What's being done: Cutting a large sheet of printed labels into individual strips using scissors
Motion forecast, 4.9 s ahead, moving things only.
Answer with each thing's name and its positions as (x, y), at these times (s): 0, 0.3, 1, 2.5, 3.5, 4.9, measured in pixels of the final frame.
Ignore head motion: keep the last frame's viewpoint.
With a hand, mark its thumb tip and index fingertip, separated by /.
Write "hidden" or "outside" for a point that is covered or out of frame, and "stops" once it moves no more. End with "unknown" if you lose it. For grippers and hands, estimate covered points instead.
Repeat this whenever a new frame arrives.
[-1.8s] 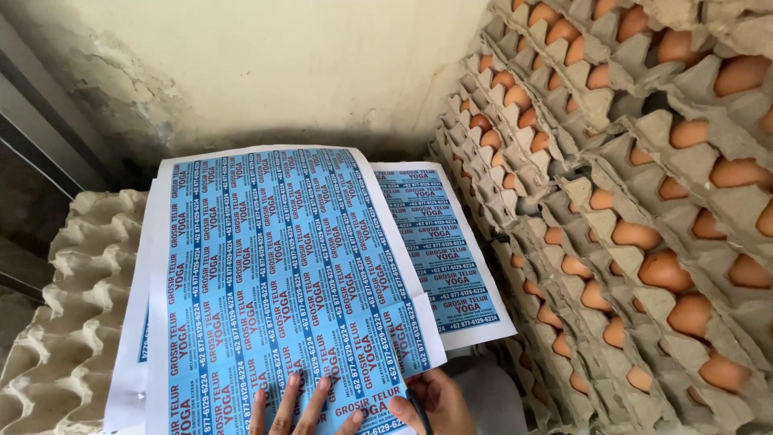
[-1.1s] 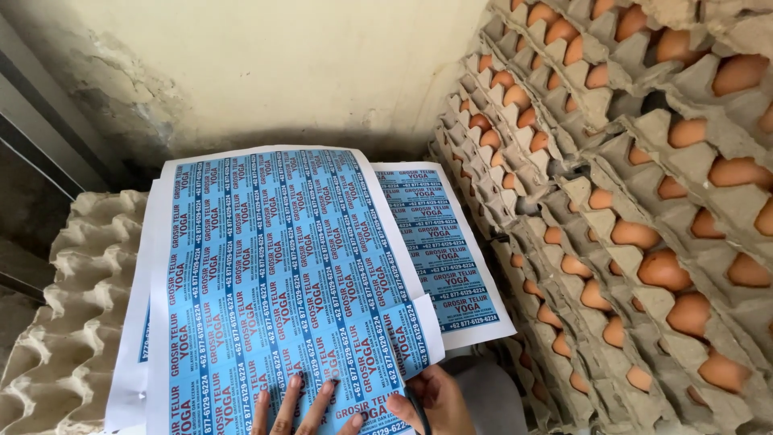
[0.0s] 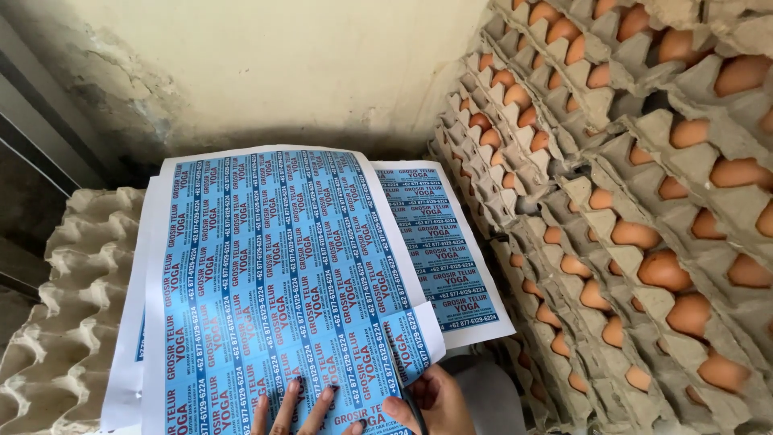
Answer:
black-handled scissors: (401, 381) (401, 380) (401, 378) (406, 359) (415, 380) (444, 291)
left hand: outside/(360, 413) outside/(360, 415) (363, 434)/(351, 408) (357, 419)/(362, 398) (357, 418)/(350, 375) (383, 298)/(385, 260)
right hand: (386, 399)/(388, 365) (384, 398)/(387, 367) (385, 394)/(390, 361) (387, 371)/(391, 341) (406, 394)/(403, 370) (425, 302)/(434, 279)

